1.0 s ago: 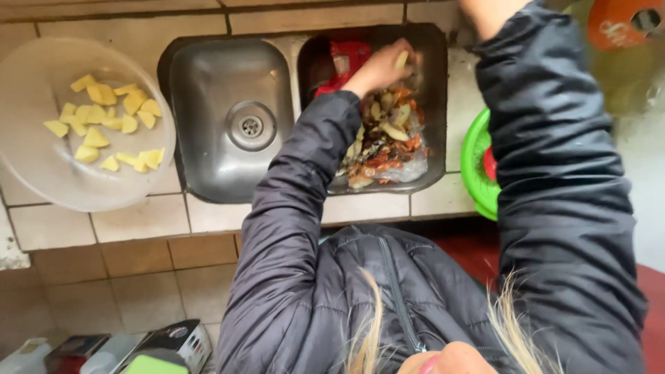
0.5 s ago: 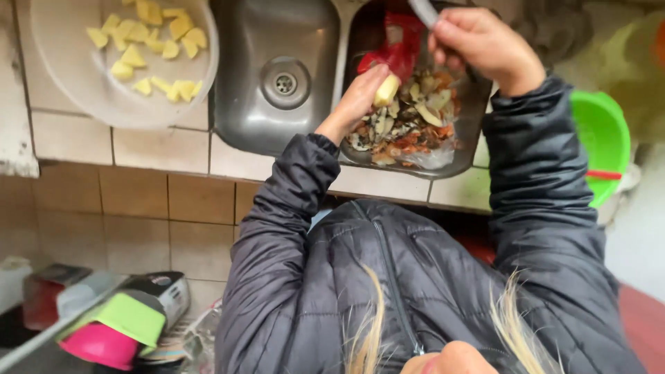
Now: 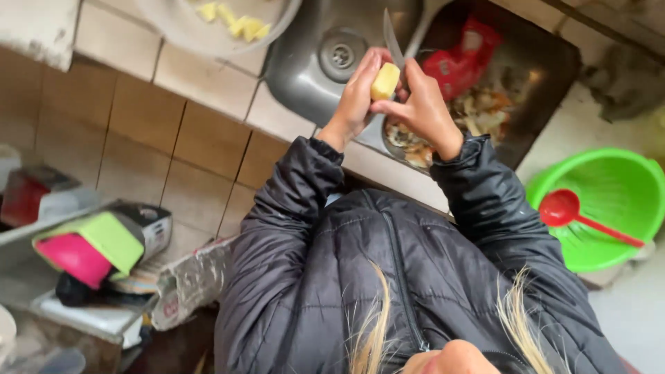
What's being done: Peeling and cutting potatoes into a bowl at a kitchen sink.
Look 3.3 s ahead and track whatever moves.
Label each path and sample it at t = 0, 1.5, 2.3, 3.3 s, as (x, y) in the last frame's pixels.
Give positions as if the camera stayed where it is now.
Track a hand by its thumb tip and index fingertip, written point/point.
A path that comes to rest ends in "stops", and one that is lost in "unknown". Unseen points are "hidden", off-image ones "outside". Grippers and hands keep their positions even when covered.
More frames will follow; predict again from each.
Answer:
peeled potato: (386, 81) (220, 3) outside hidden
kitchen knife: (395, 49) outside outside hidden
left hand: (373, 55)/(392, 60) outside outside (188, 197)/(163, 187)
right hand: (370, 111)/(404, 86) (204, 25)/outside outside/(222, 6) (222, 120)/(202, 114)

